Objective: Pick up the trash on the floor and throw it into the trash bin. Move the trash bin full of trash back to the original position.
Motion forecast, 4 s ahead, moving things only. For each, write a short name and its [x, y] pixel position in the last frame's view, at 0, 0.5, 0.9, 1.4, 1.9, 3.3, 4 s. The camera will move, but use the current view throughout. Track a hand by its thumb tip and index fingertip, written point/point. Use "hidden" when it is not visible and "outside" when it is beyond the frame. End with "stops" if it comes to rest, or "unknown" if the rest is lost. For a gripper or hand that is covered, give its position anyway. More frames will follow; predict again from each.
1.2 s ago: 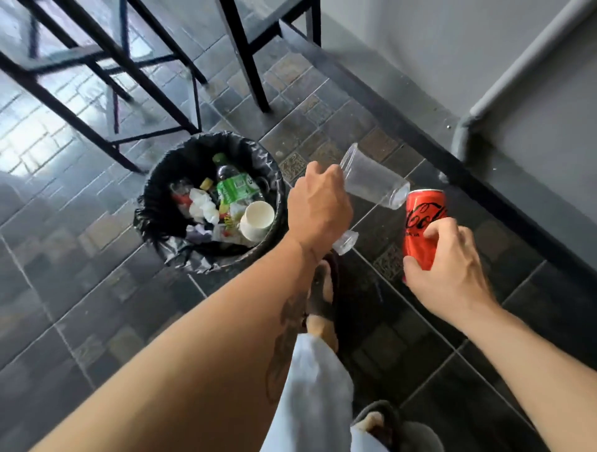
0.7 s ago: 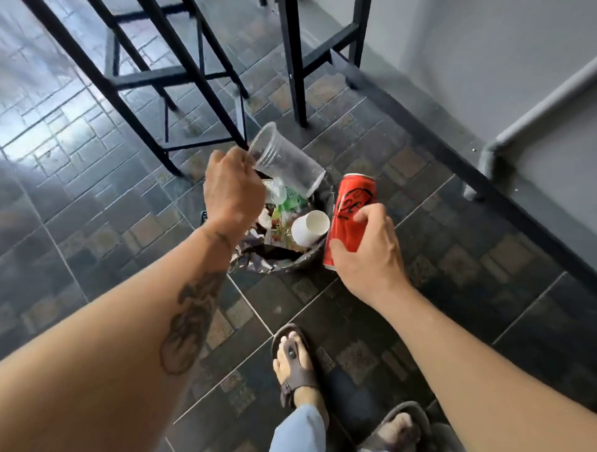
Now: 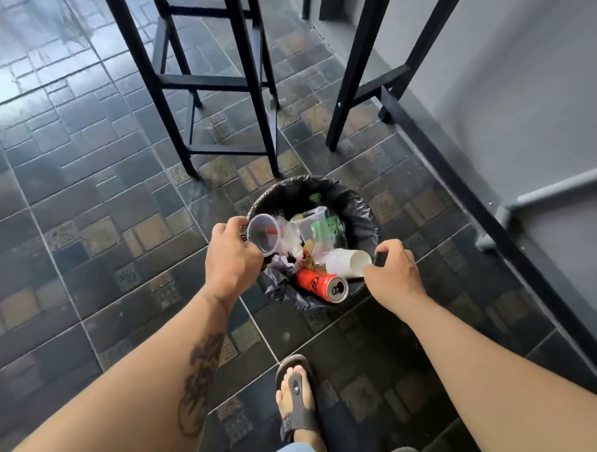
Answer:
red Coca-Cola can: [322, 284] [322, 284] [322, 319] outside hidden hidden hidden
clear plastic cup: [314, 233] [314, 233] [321, 263] outside hidden hidden hidden
clear plastic cup: [271, 234] [271, 234] [264, 248] outside hidden hidden hidden
round trash bin with black liner: [313, 242] [312, 243] [315, 263] outside hidden hidden hidden
left hand: [248, 240]/[245, 219] [272, 251]/[253, 218] [259, 262]/[241, 223] outside/[327, 395] unknown
right hand: [370, 265]/[377, 249] [362, 257]/[381, 231] [403, 279]/[407, 254] outside unknown

